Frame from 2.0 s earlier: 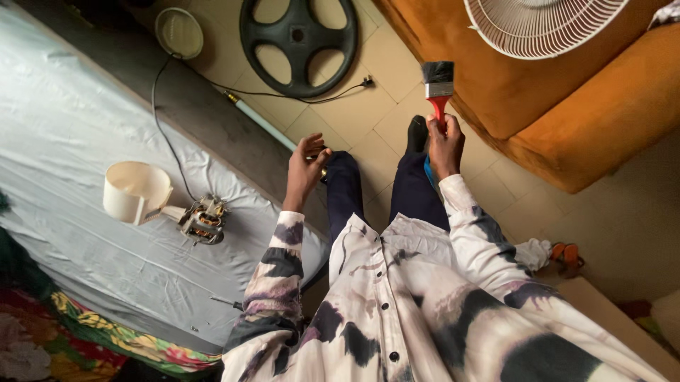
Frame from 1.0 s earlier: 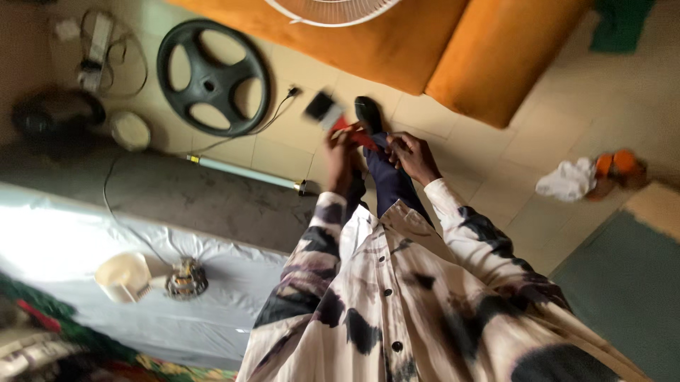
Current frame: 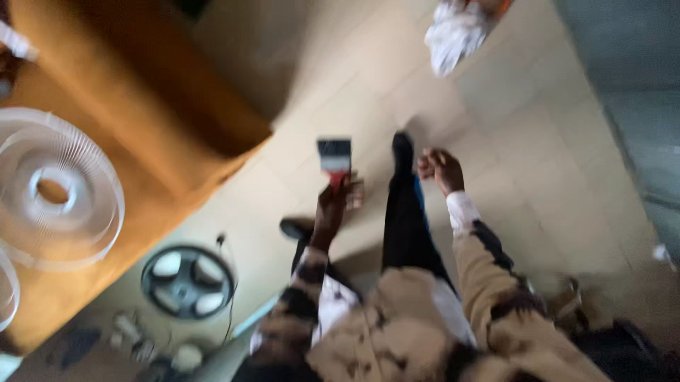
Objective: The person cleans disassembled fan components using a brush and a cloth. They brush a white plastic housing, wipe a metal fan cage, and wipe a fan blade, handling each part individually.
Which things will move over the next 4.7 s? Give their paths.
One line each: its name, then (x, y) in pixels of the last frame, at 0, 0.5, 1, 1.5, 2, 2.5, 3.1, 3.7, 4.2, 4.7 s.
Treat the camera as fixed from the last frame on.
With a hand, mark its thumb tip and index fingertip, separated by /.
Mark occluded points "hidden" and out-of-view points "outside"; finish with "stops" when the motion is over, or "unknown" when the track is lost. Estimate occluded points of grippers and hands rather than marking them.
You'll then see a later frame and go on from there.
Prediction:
red-handled paintbrush: (336, 169) (341, 171) (312, 209) (296, 152) (318, 212) (313, 320) (280, 352) (270, 290) (231, 239) (231, 239)
white cloth: (457, 35) (457, 35) (410, 45) (287, 150) (262, 313) outside outside (251, 285) (204, 317) (114, 366)
left hand: (340, 181)/(355, 175) (355, 168)/(358, 168) (329, 209)/(330, 205) (308, 164)/(311, 152) (331, 249)/(331, 247) (324, 354)/(321, 343) outside (270, 311)/(269, 304) (248, 302)/(263, 273) (216, 289)/(217, 274)
right hand: (430, 147)/(425, 146) (412, 107)/(410, 100) (400, 98)/(396, 86) (354, 169)/(350, 159) (347, 244)/(338, 229) (349, 323)/(335, 312) (326, 298)/(316, 288) (304, 237)/(298, 229) (270, 263)/(265, 254) (204, 270)/(211, 262)

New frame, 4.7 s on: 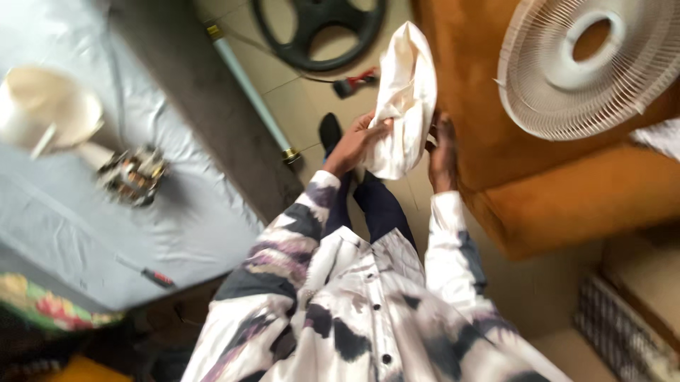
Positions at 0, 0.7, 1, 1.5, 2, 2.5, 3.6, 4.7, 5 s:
white cloth: (404, 101) (486, 110) (543, 153) (563, 75) (456, 12) (372, 35) hidden (332, 70) (338, 41)
white wire fan grille with open hub: (591, 45) (591, 45) (576, 38) (487, 64) (458, 83) (433, 83) (409, 49) (415, 35) (418, 42)
left hand: (390, 129)/(397, 121) (444, 63)/(437, 60) (494, 47)/(478, 39) (402, 119)/(400, 104) (390, 176)/(378, 158) (379, 187)/(365, 163) (366, 178)/(348, 156) (372, 164)/(356, 149) (373, 170)/(363, 152)
right hand: (433, 124)/(423, 118) (490, 133)/(493, 126) (558, 161)/(562, 152) (588, 85)/(626, 59) (434, 26)/outside (357, 77)/(355, 48) unknown

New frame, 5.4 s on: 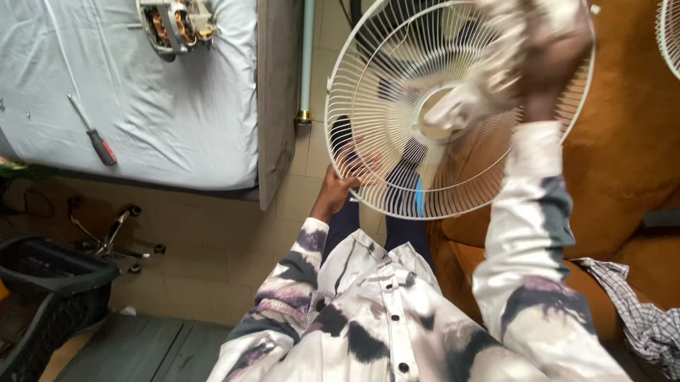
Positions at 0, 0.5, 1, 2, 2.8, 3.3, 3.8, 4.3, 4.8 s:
white cloth: (497, 64) (369, 112) (429, 70) (405, 132) (416, 106) (459, 102) (469, 108) (491, 110) (384, 241)
white wire fan grille with open hub: (448, 108) (435, 100) (442, 115) (385, 62) (457, 82) (469, 49) (465, 64) (482, 53) (454, 123)
left hand: (358, 179)/(355, 160) (365, 169)/(362, 143) (381, 180)/(379, 147) (394, 88)/(371, 51) (411, 136)/(407, 101) (437, 157)/(421, 80) (430, 182)/(414, 101) (437, 209)/(415, 105) (332, 155)/(363, 100)
right hand: (461, 53)/(465, 32) (370, 116)/(369, 101) (432, 19)/outside (381, 146)/(388, 127) (437, 98)/(443, 79) (486, 67)/(481, 39) (485, 87)/(490, 65) (460, 136)/(472, 124) (347, 247)/(349, 222)

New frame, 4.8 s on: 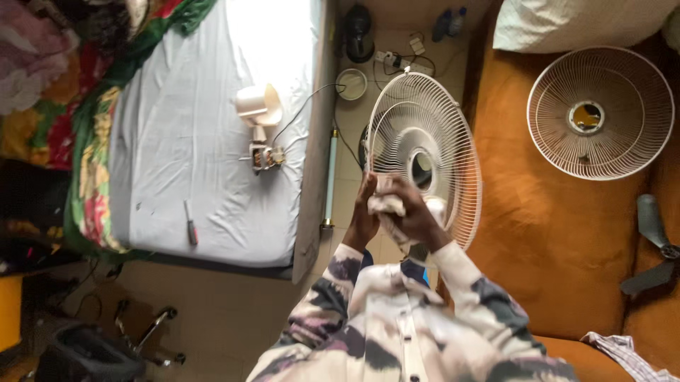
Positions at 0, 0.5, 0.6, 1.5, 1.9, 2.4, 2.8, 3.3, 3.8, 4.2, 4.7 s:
white cloth: (395, 207) (389, 186) (419, 157) (539, 102) (506, 110) (474, 139) (430, 200) (434, 251) outside outside outside
white wire fan grille with open hub: (422, 167) (403, 157) (395, 148) (518, 109) (501, 98) (439, 134) (369, 170) (275, 226) (281, 329) (290, 367) outside
left hand: (371, 175)/(383, 165) (346, 176)/(360, 159) (353, 184)/(357, 156) (486, 193)/(465, 117) (479, 195)/(459, 131) (393, 204)/(369, 166) (287, 227)/(295, 211) (239, 296)/(232, 267) outside/(241, 369) outside outside
right hand: (378, 215)/(380, 195) (397, 194)/(395, 174) (425, 153)/(438, 133) (571, 42)/(566, 28) (517, 97)/(525, 83) (503, 123)/(515, 97) (455, 189)/(458, 171) (441, 229)/(444, 214) outside/(242, 379) outside outside

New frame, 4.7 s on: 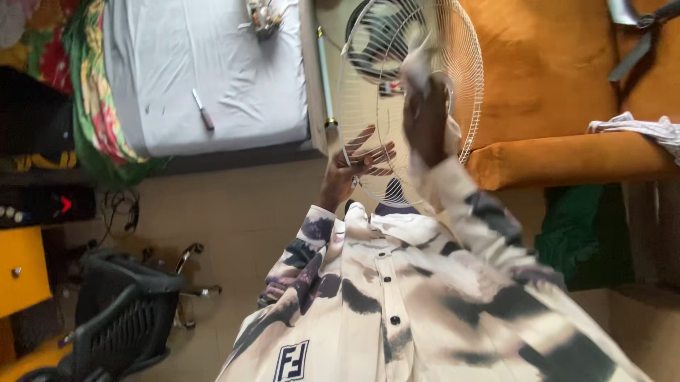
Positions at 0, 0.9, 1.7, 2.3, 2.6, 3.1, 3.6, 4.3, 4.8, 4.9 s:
white cloth: (425, 80) (460, 4) outside (445, 5) outside outside outside outside outside outside
white wire fan grille with open hub: (416, 93) (469, 27) (417, 15) (393, 30) (392, 16) outside outside outside outside outside
left hand: (369, 159)/(372, 127) (419, 115)/(419, 87) (380, 88)/(393, 63) (349, 81)/(365, 61) (378, 19)/outside (456, 3)/outside outside outside outside outside
right hand: (413, 100)/(409, 77) (471, 29)/(461, 8) outside outside outside outside (471, 2)/outside outside outside outside

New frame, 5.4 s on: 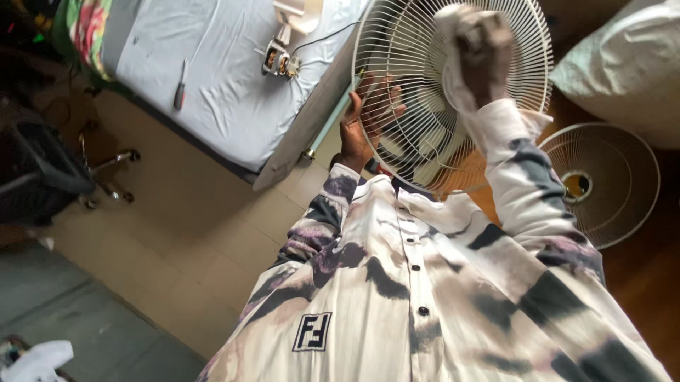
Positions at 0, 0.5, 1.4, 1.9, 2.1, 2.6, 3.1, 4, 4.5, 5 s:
white cloth: (462, 53) (443, 70) (507, 72) (504, 87) (472, 121) (526, 118) (519, 113) (520, 121) (456, 138) (677, 165)
white wire fan grille with open hub: (457, 80) (470, 73) (505, 88) (473, 76) (473, 82) (500, 87) (496, 88) (499, 96) (489, 78) (481, 67)
left hand: (351, 93)/(373, 74) (360, 87)/(384, 75) (383, 75)/(415, 70) (363, 73)/(392, 57) (364, 72)/(392, 56) (372, 80)/(400, 62) (380, 75)/(412, 61) (376, 84)/(409, 70) (360, 71)/(385, 50) (362, 61)/(383, 39)
right hand: (451, 45)/(459, 23) (402, 77)/(407, 61) (490, 31)/(505, 25) (480, 106)/(501, 93) (455, 139)/(472, 123) (551, 62)/(570, 54) (506, 86)/(503, 77) (522, 84)/(530, 78) (468, 151)/(475, 149) (627, 136)/(649, 122)

